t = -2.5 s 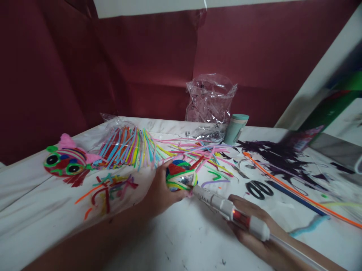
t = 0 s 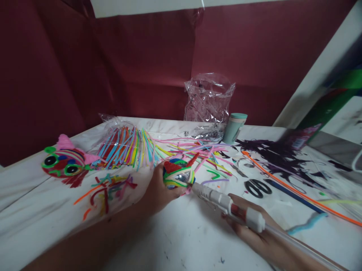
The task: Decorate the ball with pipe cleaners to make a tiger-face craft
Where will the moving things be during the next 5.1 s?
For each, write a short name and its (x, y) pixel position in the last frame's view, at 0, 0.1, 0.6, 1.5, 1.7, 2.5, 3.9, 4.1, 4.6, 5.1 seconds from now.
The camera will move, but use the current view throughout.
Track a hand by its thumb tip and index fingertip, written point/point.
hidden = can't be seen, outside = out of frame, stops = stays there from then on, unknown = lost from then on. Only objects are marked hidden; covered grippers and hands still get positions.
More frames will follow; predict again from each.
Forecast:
white hot glue gun: (227, 205) (227, 203) (227, 202) (262, 177) (261, 179) (257, 183) stops
short lavender pipe cleaner: (213, 180) (213, 180) (213, 180) (213, 180) (213, 180) hidden (181, 185) (181, 185) (179, 187) (187, 188)
left hand: (184, 189)/(171, 164) (184, 189)/(171, 165) (183, 188)/(171, 165) (183, 183)/(171, 164) (183, 181)/(171, 165) (181, 184)/(169, 164) (187, 196)/(173, 162) (186, 196)/(172, 163) (182, 190)/(173, 162) (176, 178)/(174, 162)
right hand: (227, 218)/(230, 222) (227, 217)/(231, 221) (227, 212)/(228, 217) (257, 170)/(258, 179) (267, 173)/(273, 185) (210, 173)/(209, 176) (190, 190)/(180, 188) (188, 191)/(178, 189) (187, 189)/(178, 188) (193, 190)/(188, 188)

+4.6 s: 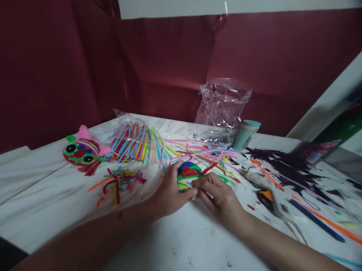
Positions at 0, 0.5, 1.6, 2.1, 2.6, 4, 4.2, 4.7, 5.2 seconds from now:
short lavender pipe cleaner: (193, 185) (200, 187) (198, 184) (199, 185) (198, 185) (196, 185) (197, 184) (200, 181) (201, 180)
left hand: (192, 189)/(185, 161) (187, 177)/(185, 162) (192, 185)/(184, 165) (191, 184)/(184, 164) (190, 184)/(184, 164) (195, 189)/(185, 162) (195, 188)/(187, 163) stops
right hand: (199, 188)/(190, 187) (204, 190)/(199, 188) (206, 192)/(198, 189) (207, 190)/(201, 190) (209, 188)/(200, 192) (202, 180)/(202, 185) (202, 180)/(203, 179) (198, 179)/(198, 174) (197, 181)/(196, 171)

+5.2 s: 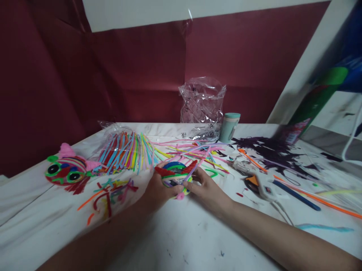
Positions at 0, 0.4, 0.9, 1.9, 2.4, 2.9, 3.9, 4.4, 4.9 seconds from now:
white hot glue gun: (256, 176) (256, 176) (256, 176) (256, 176) (256, 176) (256, 176) (256, 176) (254, 172) (277, 161)
left hand: (182, 187)/(170, 162) (181, 189)/(171, 161) (173, 173)/(171, 162) (177, 171)/(169, 161) (182, 178)/(171, 164) (181, 180)/(170, 165) (177, 176)/(167, 162) (177, 178)/(167, 163) (176, 181)/(167, 164)
right hand: (183, 181)/(184, 171) (186, 180)/(187, 173) (187, 176)/(191, 176) (186, 173)/(192, 173) (185, 176)/(189, 175) (192, 178)/(190, 181) (277, 140)/(270, 142) (252, 181)/(264, 181) (269, 180)/(285, 184)

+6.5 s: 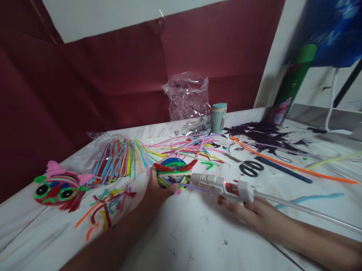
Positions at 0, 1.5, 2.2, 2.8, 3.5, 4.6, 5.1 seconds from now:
short lavender pipe cleaner: (190, 186) (192, 186) (190, 185) (184, 184) (185, 185) (191, 185) (182, 183)
right hand: (224, 200)/(219, 205) (225, 200)/(219, 204) (226, 204)/(219, 206) (225, 206)/(221, 207) (224, 207)/(223, 212) (225, 203)/(219, 204) (224, 205)/(220, 209)

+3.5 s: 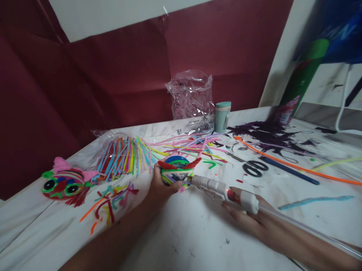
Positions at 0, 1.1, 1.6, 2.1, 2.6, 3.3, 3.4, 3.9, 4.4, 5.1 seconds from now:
short lavender pipe cleaner: (187, 183) (193, 184) (184, 181) (184, 182) (194, 185) (182, 180) (182, 180) (182, 181) (182, 181) (190, 184)
right hand: (227, 206)/(225, 211) (227, 202)/(221, 203) (226, 204)/(222, 208) unknown

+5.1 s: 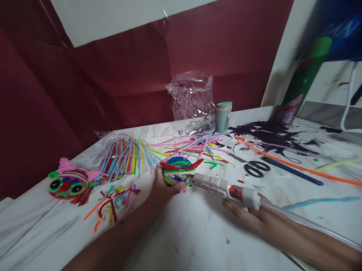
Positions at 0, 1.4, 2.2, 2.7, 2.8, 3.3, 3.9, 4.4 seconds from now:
white hot glue gun: (225, 188) (226, 193) (226, 192) (226, 192) (226, 192) (224, 197) (225, 198) (228, 194)
right hand: (228, 203)/(218, 199) (229, 207)/(231, 213) (227, 203)/(232, 214) (227, 207)/(225, 211) (227, 208)/(225, 211) (226, 212)/(227, 216) (224, 207)/(235, 217) (228, 208)/(233, 215)

